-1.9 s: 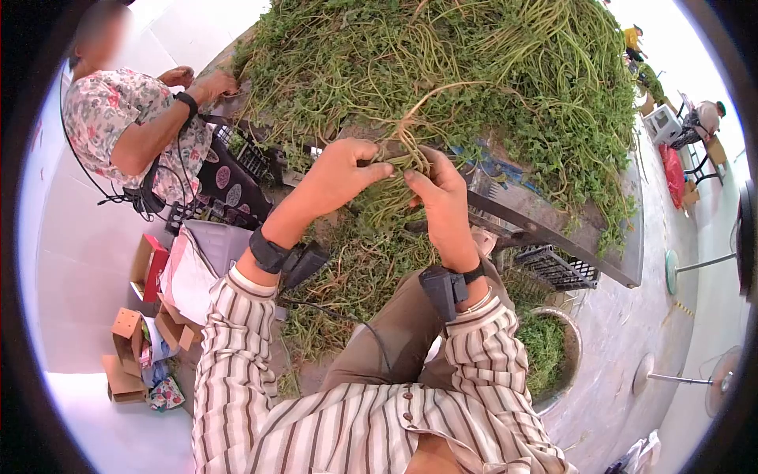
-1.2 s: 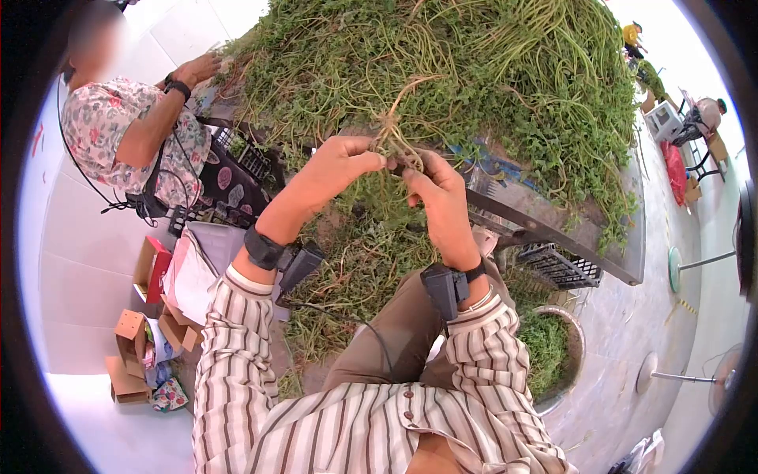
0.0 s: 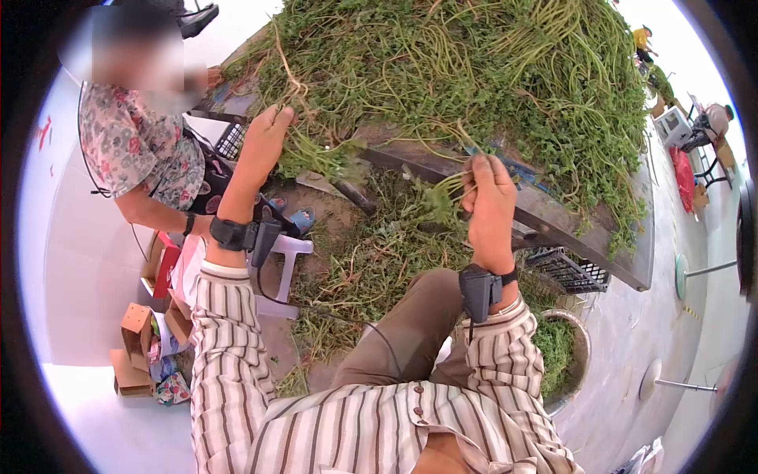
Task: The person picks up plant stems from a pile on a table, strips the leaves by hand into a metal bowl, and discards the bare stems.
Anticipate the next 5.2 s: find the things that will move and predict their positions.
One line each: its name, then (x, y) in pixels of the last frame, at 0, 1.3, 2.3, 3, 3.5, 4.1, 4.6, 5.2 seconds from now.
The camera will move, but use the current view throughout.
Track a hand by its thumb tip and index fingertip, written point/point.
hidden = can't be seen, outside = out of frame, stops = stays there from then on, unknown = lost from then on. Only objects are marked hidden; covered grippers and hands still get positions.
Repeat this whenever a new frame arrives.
leafy plant bunch with long pale root: (464, 178) (415, 176) (497, 169) (483, 166) (472, 157) (448, 159) (436, 160) (430, 172)
left hand: (290, 108)/(288, 119) (353, 124)/(344, 122) (339, 44)/(350, 51) (369, 84)/(355, 64) (400, 122)/(401, 105) (419, 171)/(421, 159) (412, 174)/(410, 167) (406, 186)/(403, 185)
right hand: (479, 158)/(465, 168) (414, 183)/(413, 192) (502, 163)/(491, 172) (489, 164)/(478, 171) (474, 157)/(461, 157) (447, 154)/(438, 156) (434, 157)/(433, 166) (426, 173)/(423, 186)

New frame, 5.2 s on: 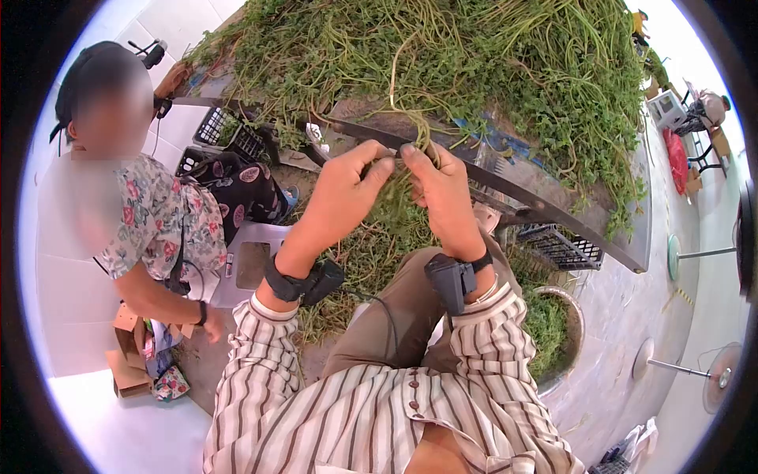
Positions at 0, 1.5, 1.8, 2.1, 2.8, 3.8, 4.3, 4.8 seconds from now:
leafy plant bunch with long pale root: (415, 148) (487, 142) (444, 146) (429, 151) (426, 154) (419, 154) (377, 180) (462, 142)
handful of green leafy tips: hidden (341, 209) (330, 186) (384, 177) (361, 227) (385, 183) (342, 226) (293, 270)
left hand: (388, 164)/(385, 163) (336, 216)/(334, 217) (327, 196)/(334, 194) (408, 182)/(394, 161) (355, 236)/(353, 234) (389, 186)/(382, 176) (339, 233)/(330, 231) (297, 272)/(295, 273)
right hand: (410, 149)/(407, 163) (500, 124)/(492, 134) (462, 128)/(453, 141) (445, 131)/(438, 142) (458, 132)/(453, 140) (429, 136)/(421, 148) (384, 156)/(378, 171) (476, 128)/(467, 136)

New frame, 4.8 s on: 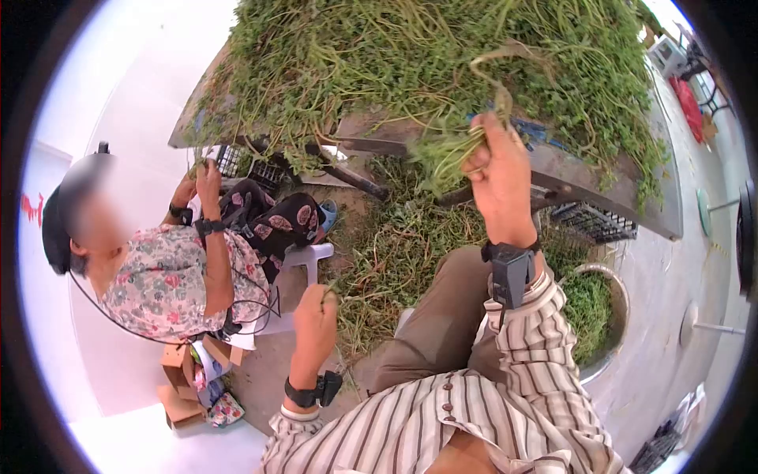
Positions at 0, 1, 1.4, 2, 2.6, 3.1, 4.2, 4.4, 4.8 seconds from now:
leafy plant bunch with long pale root: (474, 136) (441, 163) (413, 170) (426, 172) (422, 180) (391, 203) (414, 179) (420, 174) (394, 195)
handful of green leafy tips: (328, 292) (339, 199) (337, 195) (371, 179) (386, 208) (358, 255) (331, 202) (349, 201) (367, 205)
left hand: (332, 292)/(330, 294) (324, 186)/(326, 188) (337, 192)/(343, 191) (377, 186)/(377, 174) (400, 211)/(394, 201) (364, 259)/(358, 250) (327, 211)/(335, 202) (347, 206)/(358, 206) (372, 210)/(369, 199)
right hand: (486, 119)/(478, 129) (455, 136)/(446, 149) (415, 158)/(406, 165) (437, 144)/(428, 163) (434, 144)/(424, 166) (394, 171)/(392, 198) (416, 160)/(416, 178) (422, 157)/(415, 167) (393, 185)/(384, 191)

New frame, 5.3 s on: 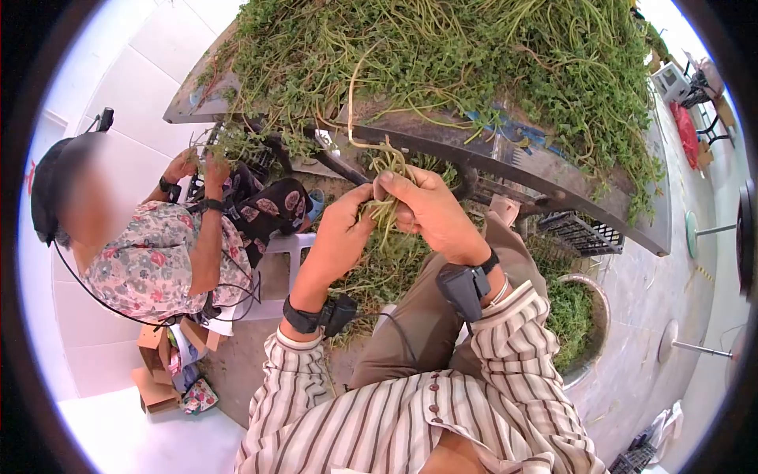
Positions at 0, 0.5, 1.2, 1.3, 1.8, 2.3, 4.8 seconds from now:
leafy plant bunch with long pale root: (388, 190) (370, 205) (474, 148) (478, 153) (455, 157) (438, 165) hidden
handful of green leafy tips: (370, 211) (347, 225) (330, 207) (339, 199) (400, 209) (402, 254) (517, 130)
left hand: (372, 210)/(373, 182) (346, 226)/(353, 210) (332, 210)/(337, 206) (341, 198)/(348, 198) (420, 214)/(408, 197) (414, 248)/(411, 237) (512, 202)/(493, 153)
right hand: (386, 176)/(382, 191) (368, 198)/(361, 213) (493, 128)/(486, 137) (495, 126)/(481, 140) (473, 134)/(458, 147) (465, 137)/(448, 148) (451, 169)/(457, 149)

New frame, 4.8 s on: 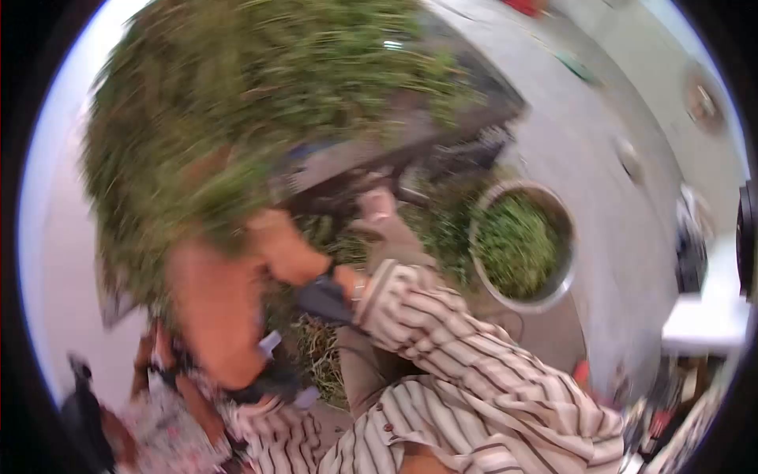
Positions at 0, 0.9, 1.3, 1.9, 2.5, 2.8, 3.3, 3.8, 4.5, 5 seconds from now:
leafy plant bunch with long pale root: hidden (223, 249) (213, 257) (229, 278) (223, 287) (224, 281) (234, 286) (212, 289) (213, 286) (221, 292)
left hand: (249, 252)/(228, 226) (193, 266)/(189, 252) (189, 261)/(204, 247) (214, 273)/(219, 277) (216, 295)/(205, 276) (221, 299)/(214, 291) (236, 301)/(231, 298) (207, 294)/(215, 305) (195, 284)/(209, 300) (216, 297)/(227, 311)
right hand: (233, 251)/(236, 228) (221, 255)/(229, 262) (225, 263)/(224, 269) (233, 296)/(244, 290) (235, 295)/(242, 285) (236, 290)/(241, 284) (250, 292)/(248, 289) (215, 301)/(224, 308) (206, 284)/(218, 294) (220, 293)/(233, 304)

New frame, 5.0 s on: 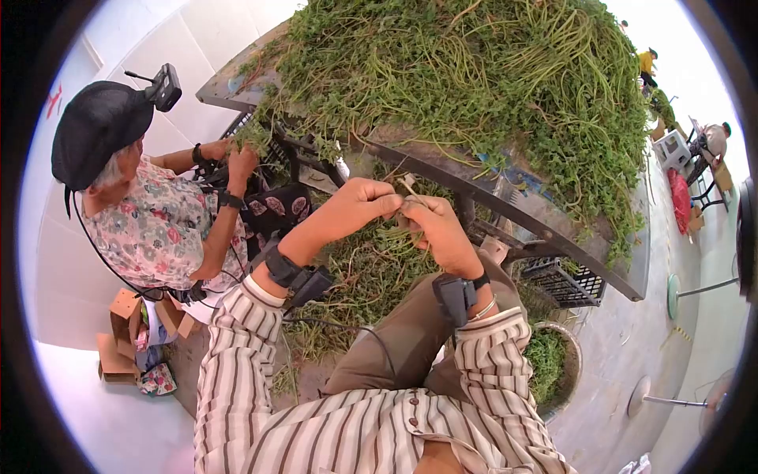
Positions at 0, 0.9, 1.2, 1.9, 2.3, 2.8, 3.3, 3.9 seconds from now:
leafy plant bunch with long pale root: (406, 201) (511, 208) (575, 314) hidden hidden hidden hidden hidden
left hand: (400, 200)/(386, 216) (346, 270)/(342, 261) (335, 290)/(335, 266) (346, 305)/(345, 278) (365, 297)/(366, 270) (363, 239)/(370, 218) (433, 155)/(442, 142) (433, 126)/(430, 119)
right hand: (408, 201)/(405, 220) (530, 199)/(525, 200) (587, 313)/(581, 309) (589, 301)/(589, 294) (596, 288)/(552, 217) (447, 180)/(428, 189) (498, 175)/(482, 178) (502, 176)/(486, 179)

